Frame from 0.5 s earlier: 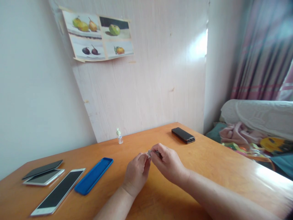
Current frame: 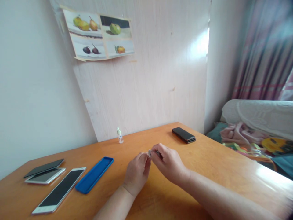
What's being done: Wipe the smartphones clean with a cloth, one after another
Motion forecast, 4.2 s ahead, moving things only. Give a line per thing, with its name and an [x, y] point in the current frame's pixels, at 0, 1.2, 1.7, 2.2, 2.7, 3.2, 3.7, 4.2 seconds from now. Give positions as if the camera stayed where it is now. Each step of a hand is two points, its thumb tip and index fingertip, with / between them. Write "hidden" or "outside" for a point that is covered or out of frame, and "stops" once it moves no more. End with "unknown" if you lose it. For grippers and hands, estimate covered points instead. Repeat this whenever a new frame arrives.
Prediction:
white smartphone: [149, 155] [154, 151] [154, 151] [154, 151] [149, 150] [150, 148] [150, 148] [148, 149]
small gray cloth: [151, 152] [159, 143] [159, 144] [159, 144] [164, 143] [159, 151] [159, 151] [154, 152]
left hand: [150, 159]/[151, 160] [150, 158]/[151, 157] [150, 158]/[151, 157] [150, 158]/[151, 157] [146, 154]/[147, 155] [147, 155]/[148, 154] [146, 155]/[148, 152] [145, 154]/[147, 152]
right hand: [155, 151]/[155, 153] [159, 144]/[160, 147] [160, 144]/[160, 147] [160, 144]/[160, 147] [163, 139]/[164, 144] [159, 144]/[157, 147] [159, 145]/[157, 148] [155, 149]/[153, 150]

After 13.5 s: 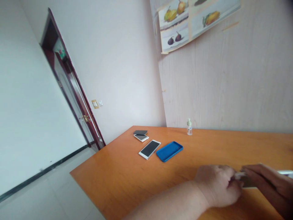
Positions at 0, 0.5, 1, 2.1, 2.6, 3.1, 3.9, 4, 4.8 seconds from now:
white smartphone: [245, 180] [251, 179] [256, 177] [239, 170] [239, 170] [243, 169] [242, 169] [241, 167] [246, 165]
small gray cloth: hidden hidden [272, 166] [254, 159] [253, 160] [265, 156] [238, 157] [255, 155] [231, 157]
left hand: [243, 186]/[236, 185] [243, 185]/[234, 184] [239, 182]/[232, 182] [231, 171]/[226, 174] [232, 172]/[227, 174] [231, 172]/[226, 175] [239, 173]/[229, 172] [237, 173]/[228, 173] [234, 169]/[227, 173]

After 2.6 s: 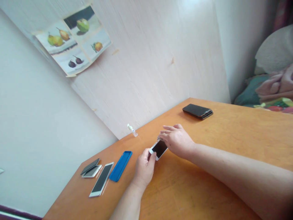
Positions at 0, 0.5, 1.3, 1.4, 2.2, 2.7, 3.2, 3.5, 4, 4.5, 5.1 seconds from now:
white smartphone: [159, 149] [161, 146] [159, 147] [159, 146] [159, 143] [160, 146] [160, 145] [160, 145] stops
small gray cloth: [160, 137] [164, 131] [155, 140] [162, 133] [153, 143] [153, 140] [153, 140] [154, 140] [150, 146] [153, 142] [152, 145]
right hand: [163, 139]/[161, 141] [166, 133]/[166, 135] [159, 148]/[158, 151] [165, 140]/[163, 141] [157, 156]/[152, 147] [157, 153]/[152, 142] [157, 155]/[153, 144] [159, 155]/[154, 143] [157, 160]/[150, 148] [160, 158]/[152, 146] [159, 162]/[152, 148]

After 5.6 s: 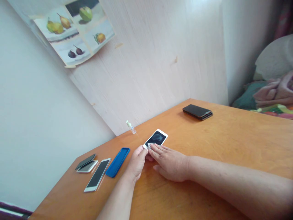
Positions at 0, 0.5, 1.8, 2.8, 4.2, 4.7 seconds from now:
small gray cloth: [149, 146] [148, 147] [158, 133] [167, 134] hidden [158, 138]
right hand: [154, 167]/[148, 150] [157, 168]/[149, 150] [163, 150]/[156, 136] [171, 145]/[165, 137] [155, 167]/[153, 162] [158, 155]/[154, 145]

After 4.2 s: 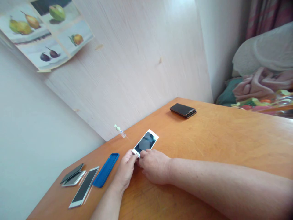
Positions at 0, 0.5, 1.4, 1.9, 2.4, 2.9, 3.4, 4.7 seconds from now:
white smartphone: [146, 144] [144, 145] [146, 149] [147, 148] [149, 150] [150, 149] [151, 150] [149, 147]
small gray cloth: hidden [146, 141] [155, 143] [154, 144] [154, 144] [157, 141] [158, 141] [144, 158]
left hand: [139, 154]/[141, 154] [139, 154]/[141, 156] [139, 156]/[142, 154] [150, 160]/[139, 147] [152, 162]/[144, 154] [153, 162]/[145, 158] [154, 162]/[145, 155] [151, 161]/[139, 147]
right hand: [144, 172]/[142, 166] [147, 158]/[143, 148] [154, 139]/[155, 139] [154, 141]/[157, 144] [156, 142]/[157, 147] [158, 140]/[157, 141] [158, 139]/[158, 141] [145, 158]/[143, 152]

